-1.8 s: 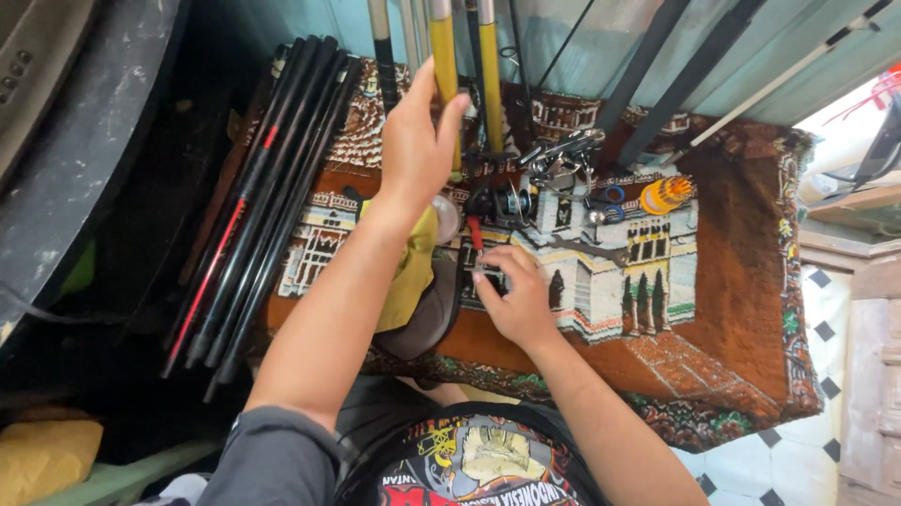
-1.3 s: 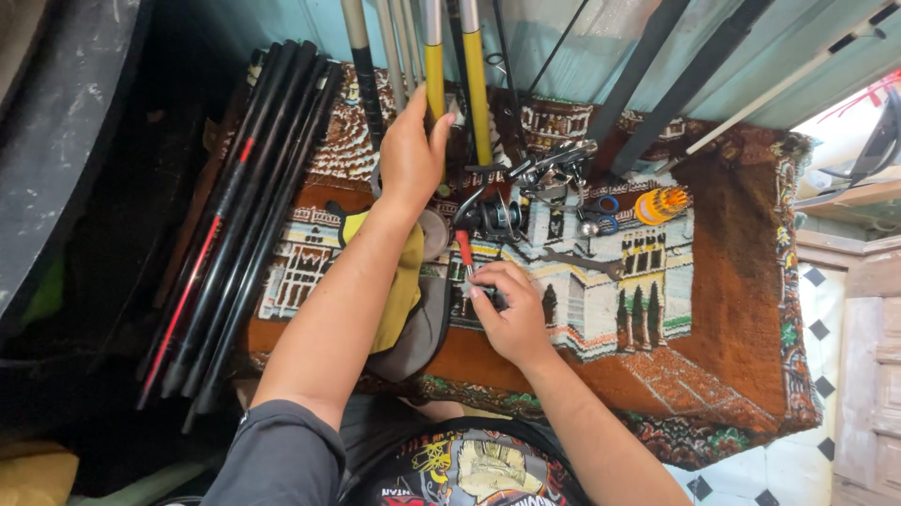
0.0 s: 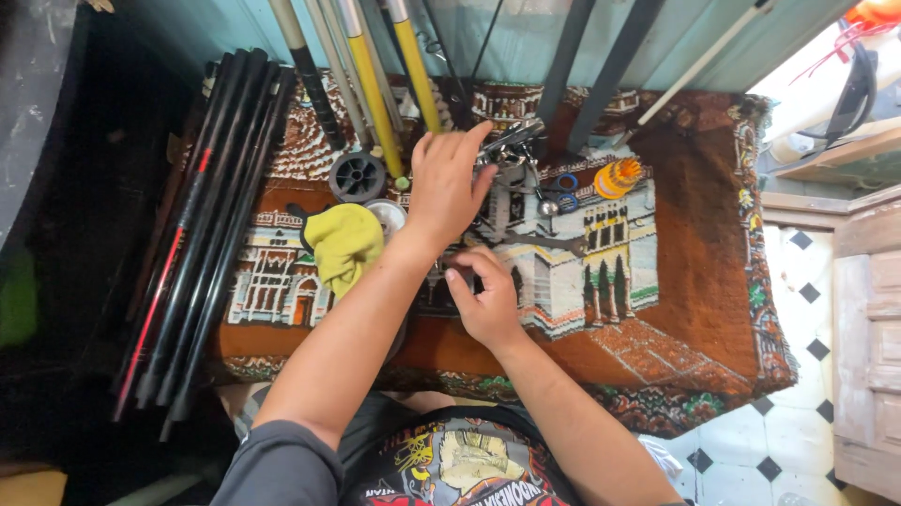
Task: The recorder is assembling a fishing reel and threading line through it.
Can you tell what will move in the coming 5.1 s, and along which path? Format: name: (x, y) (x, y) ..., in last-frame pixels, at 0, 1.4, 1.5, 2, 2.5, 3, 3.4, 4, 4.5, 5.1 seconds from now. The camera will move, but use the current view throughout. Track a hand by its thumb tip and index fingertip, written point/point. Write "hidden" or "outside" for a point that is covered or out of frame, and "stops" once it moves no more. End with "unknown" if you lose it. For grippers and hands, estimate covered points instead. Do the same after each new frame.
silver spinning reel: (512, 146) (563, 283) (545, 293) (532, 311) (525, 300) (525, 295) (510, 285) stops
black spool of pink fishing line: (358, 177) (358, 177) (358, 177) (358, 177) (367, 183) (368, 176) (351, 162) (497, 82) (496, 84) (494, 90)
left hand: (492, 166)/(486, 126) (529, 336)/(516, 287) (513, 324)/(511, 299) (497, 310)/(505, 301) (402, 201)/(357, 156) (398, 196)/(344, 148) (383, 184)/(315, 132) (515, 142)/(500, 71) (504, 150)/(503, 68) (510, 147)/(491, 70)
right hand: (451, 266)/(446, 264) (622, 280)/(556, 266) (591, 288)/(549, 279) (580, 294)/(568, 278) (577, 302)/(574, 282) (585, 297)/(580, 275) (623, 242)/(605, 222) (536, 134)/(522, 99) (546, 126)/(541, 131) (569, 139)/(565, 143)

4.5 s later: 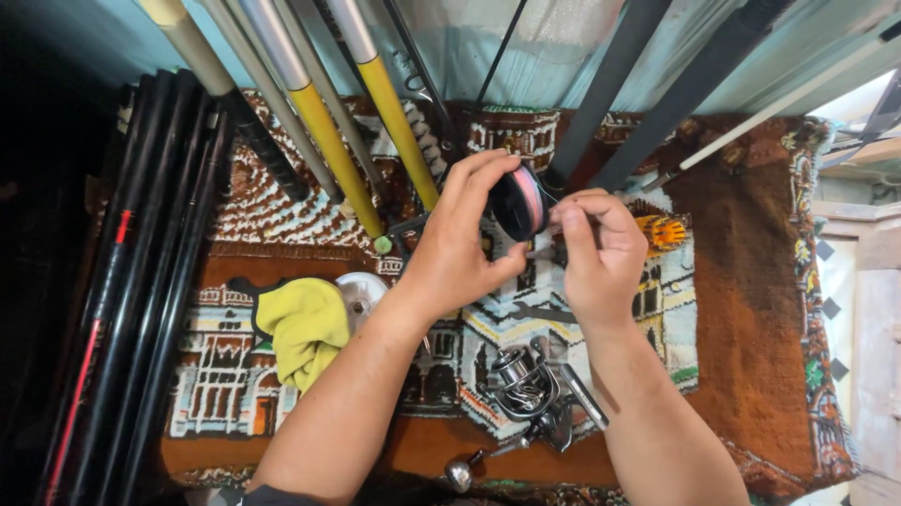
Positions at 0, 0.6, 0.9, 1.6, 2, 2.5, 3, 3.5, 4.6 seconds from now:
black spool of pink fishing line: (518, 201) (512, 200) (513, 202) (519, 215) (520, 229) (518, 232) (523, 239) (486, 239) (486, 239)
left hand: (520, 246)/(519, 155) (527, 243)/(502, 153) (531, 243)/(496, 155) (533, 254)/(510, 167) (525, 267)/(518, 185) (516, 270)/(527, 210) (528, 251)/(546, 215) (534, 297)/(548, 253) (457, 305)/(465, 300)
right hand: (569, 209)/(562, 212) (602, 233)/(596, 237) (593, 241)/(583, 242) (637, 284)/(617, 297) (716, 287)/(694, 306) (745, 299)/(726, 319) (618, 287)/(600, 297) (560, 270)/(557, 286) (467, 300)/(451, 295)

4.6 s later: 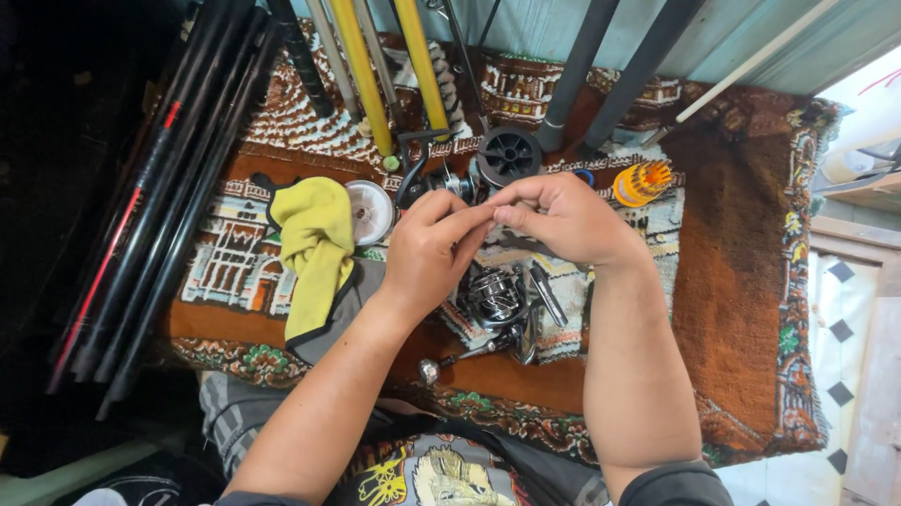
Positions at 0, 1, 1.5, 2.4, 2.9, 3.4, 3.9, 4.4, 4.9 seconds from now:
black spool of pink fishing line: (508, 156) (514, 160) (528, 182) stops
black spinning reel: (439, 186) (439, 186) (439, 186) (493, 218) (494, 221) (509, 229) stops
left hand: (488, 216)/(495, 212) (528, 194)/(532, 175) (464, 210)/(419, 137) (470, 212)/(477, 197) (471, 212)/(477, 197) (505, 208)/(506, 170) (580, 181)/(586, 170) (528, 200)/(531, 183) (518, 233)/(524, 232)
right hand: (496, 218)/(482, 213) (695, 172)/(675, 203) (545, 165)/(539, 164) (521, 195)/(526, 160) (526, 210)/(523, 167) (654, 137)/(648, 129) (704, 190)/(707, 181) (703, 182)/(710, 165) (654, 232)/(646, 228)

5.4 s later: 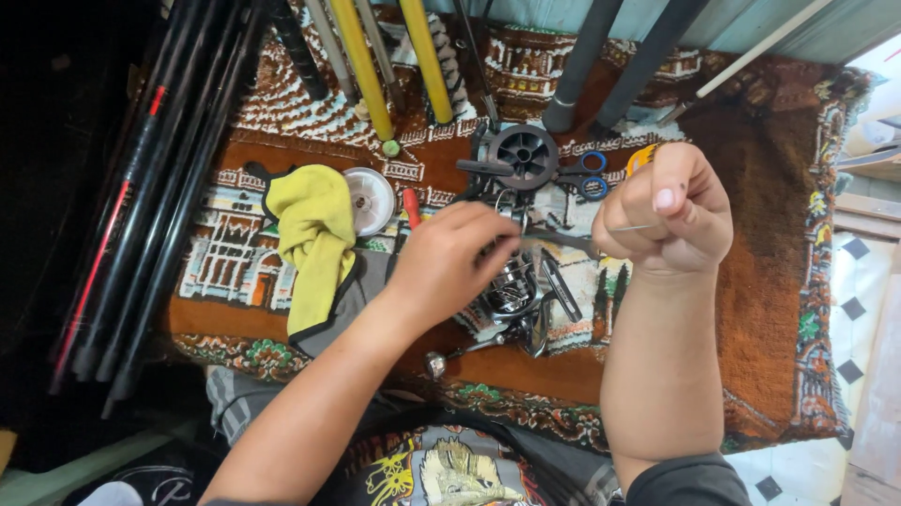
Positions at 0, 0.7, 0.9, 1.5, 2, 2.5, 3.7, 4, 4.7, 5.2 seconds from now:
left hand: (511, 238)/(515, 233) (519, 208)/(523, 209) (514, 186)/(518, 185) (551, 202)/(553, 194) (560, 203)/(552, 194) (583, 185)/(579, 177) (488, 244)/(492, 237) (528, 224)/(532, 214) (485, 279)/(487, 267) (499, 286)/(491, 242)
right hand: (689, 210)/(676, 208) (657, 212)/(644, 210) (666, 210)/(654, 206) (690, 206)/(678, 200) (703, 196)/(699, 199) (736, 189)/(733, 184) (693, 188)/(689, 183) (702, 187)/(695, 187) (670, 187)/(663, 190) (654, 191)/(642, 191)

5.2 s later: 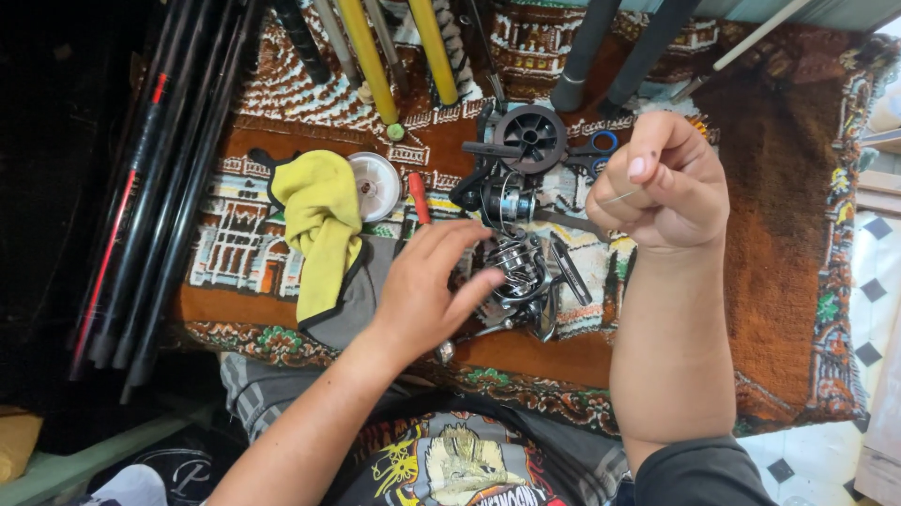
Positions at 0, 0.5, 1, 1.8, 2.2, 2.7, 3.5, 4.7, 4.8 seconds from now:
silver spinning reel: (520, 275) (531, 281) (529, 300) (499, 321) (480, 329) stops
left hand: (500, 275)/(491, 230) (549, 322)/(528, 235) (524, 330)/(526, 247) (493, 270)/(508, 267) (485, 268)/(497, 269) (477, 268)/(493, 271) (482, 273)/(500, 272) (483, 270)/(500, 264) (483, 270)/(495, 262)
right hand: (658, 175)/(646, 175) (655, 146)/(646, 141) (592, 268)/(581, 255) (525, 342)/(514, 334) (520, 350)/(510, 342) (535, 338)/(512, 335) (547, 328)/(522, 319) (521, 310)/(489, 322) (509, 306)/(481, 318)

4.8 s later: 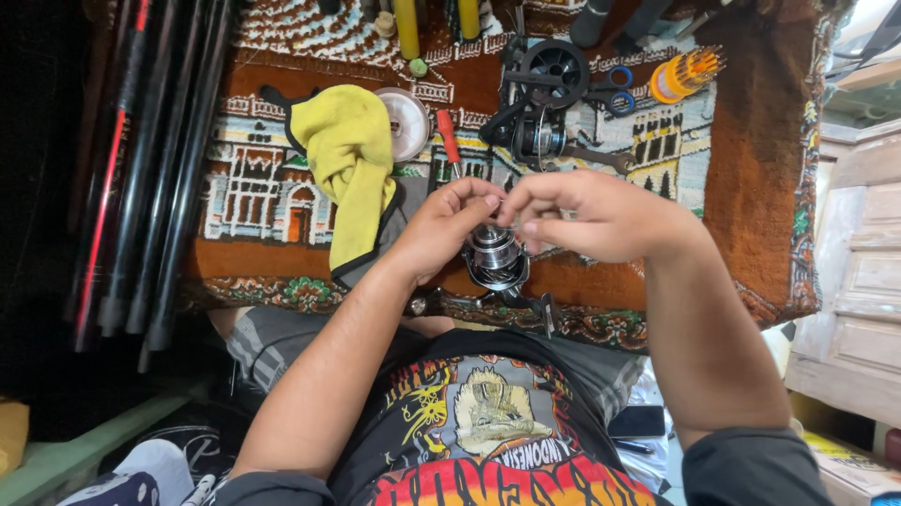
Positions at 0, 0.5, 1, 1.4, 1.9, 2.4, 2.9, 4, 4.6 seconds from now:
left hand: (492, 201)/(502, 194) (491, 207)/(500, 200) (487, 201)/(496, 197) (502, 241)/(489, 194) (508, 253)/(495, 205) (512, 257)/(483, 190) (500, 274)/(491, 211) (494, 277)/(493, 207) (492, 276)/(488, 202)
right hand: (538, 223)/(510, 237) (519, 247)/(505, 264) (523, 240)/(519, 241) (514, 267)/(514, 246) (519, 251)/(517, 216) (524, 243)/(514, 222) (527, 246)/(518, 226) (539, 220)/(501, 215) (524, 195)/(504, 194)

